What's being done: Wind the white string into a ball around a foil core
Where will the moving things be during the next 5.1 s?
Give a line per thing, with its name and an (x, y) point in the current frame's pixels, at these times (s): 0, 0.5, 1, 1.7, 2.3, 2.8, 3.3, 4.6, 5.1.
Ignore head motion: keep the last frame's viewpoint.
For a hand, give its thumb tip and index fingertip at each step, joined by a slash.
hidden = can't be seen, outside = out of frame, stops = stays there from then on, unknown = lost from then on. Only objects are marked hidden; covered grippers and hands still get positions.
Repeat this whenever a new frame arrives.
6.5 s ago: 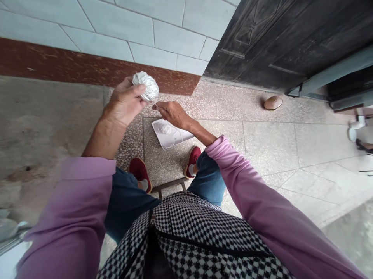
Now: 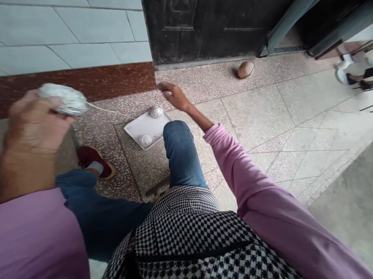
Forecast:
large ball of white string: (64, 100) (80, 109) (109, 126) (98, 115) (111, 120) (78, 108) (112, 122) (114, 123) (42, 106)
left hand: (76, 89)/(52, 94) (85, 113)/(70, 102) (115, 126)/(111, 125) (105, 119)/(85, 108) (109, 122)/(113, 117) (81, 113)/(65, 107) (120, 128)/(114, 115) (121, 130)/(112, 116) (35, 116)/(38, 103)
right hand: (155, 93)/(152, 91) (101, 122)/(111, 127) (95, 111)/(118, 120) (100, 138)/(125, 134) (79, 106)/(121, 104) (107, 120)/(117, 126) (77, 102)/(116, 113) (75, 107)/(120, 116) (81, 90)/(114, 111)

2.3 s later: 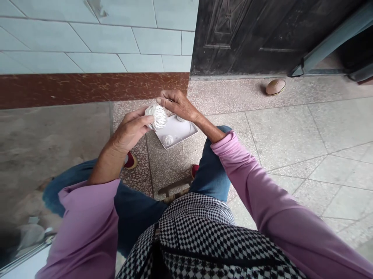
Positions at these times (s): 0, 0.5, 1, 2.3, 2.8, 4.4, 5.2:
large ball of white string: (156, 117) (134, 104) (154, 119) (156, 120) (115, 98) (37, 124) (154, 136)
left hand: (156, 118)/(157, 115) (137, 107)/(124, 101) (160, 125)/(156, 113) (161, 126)/(155, 113) (111, 105)/(112, 95) (22, 119)/(31, 122) (152, 138)/(152, 133)
right hand: (138, 102)/(166, 105) (149, 116)/(156, 123) (138, 98)/(160, 111) (136, 102)/(162, 115) (142, 90)/(157, 110) unknown

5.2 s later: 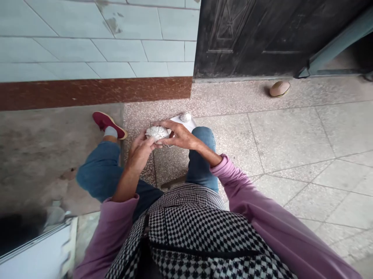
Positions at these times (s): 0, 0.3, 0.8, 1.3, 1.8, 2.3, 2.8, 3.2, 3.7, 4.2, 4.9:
large ball of white string: (157, 134) (161, 129) (159, 128) (157, 135) (157, 141) (159, 149) (151, 158) (153, 140) (167, 152) (157, 162) (158, 137)
left hand: (155, 136)/(155, 132) (158, 127)/(158, 128) (156, 128)/(155, 129) (155, 143)/(157, 144) (157, 155)/(157, 157) (153, 148)/(150, 149) (143, 149)/(143, 151) (152, 150)/(151, 153) (158, 153)/(157, 155) (152, 153)/(150, 156) (156, 155)/(156, 160)
right hand: (153, 146)/(148, 130) (159, 137)/(156, 125) (159, 135)/(154, 122) (152, 143)/(152, 128) (160, 149)/(151, 143) (162, 156)/(152, 145) (151, 167)/(145, 150) (148, 149)/(149, 135) (170, 156)/(157, 150) (159, 170)/(151, 160) (158, 146)/(153, 132)

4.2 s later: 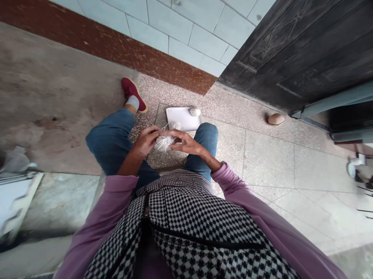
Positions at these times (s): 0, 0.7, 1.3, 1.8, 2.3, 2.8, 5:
large ball of white string: (164, 143) (173, 119) (166, 142) (170, 122) (173, 143) (173, 122) (161, 97)
left hand: (164, 132)/(159, 134) (169, 136)/(165, 140) (167, 133)/(161, 134) (170, 138)/(166, 140) (167, 135)/(163, 137) (168, 132)/(165, 138) (173, 101)/(164, 103)
right hand: (164, 150)/(158, 138) (171, 128)/(170, 113) (170, 149)/(160, 135) (168, 129)/(166, 117) (175, 148)/(167, 140) (170, 129)/(171, 115) (158, 107)/(159, 88)

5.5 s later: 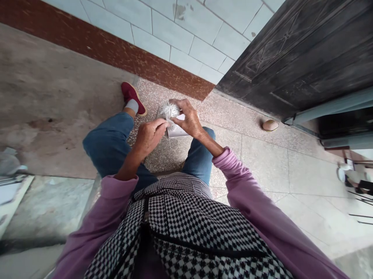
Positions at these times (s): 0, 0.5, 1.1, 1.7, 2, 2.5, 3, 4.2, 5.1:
large ball of white string: (169, 112) (163, 137) (169, 120) (166, 139) (161, 141) (169, 125) (164, 142) (169, 145) (175, 137)
left hand: (168, 126)/(167, 131) (161, 123)/(157, 129) (169, 134)/(166, 138) (164, 133)/(158, 134) (163, 131)/(157, 133) (170, 138)/(167, 142) (163, 131)/(159, 134) (167, 134)/(161, 136) (169, 140)/(165, 143)
right hand: (166, 119)/(166, 105) (165, 142)/(157, 127) (163, 128)/(163, 115) (168, 146)/(159, 129) (161, 149)/(157, 131) (170, 131)/(164, 118) (166, 149)/(159, 132) (171, 151)/(166, 140) (175, 144)/(168, 136)

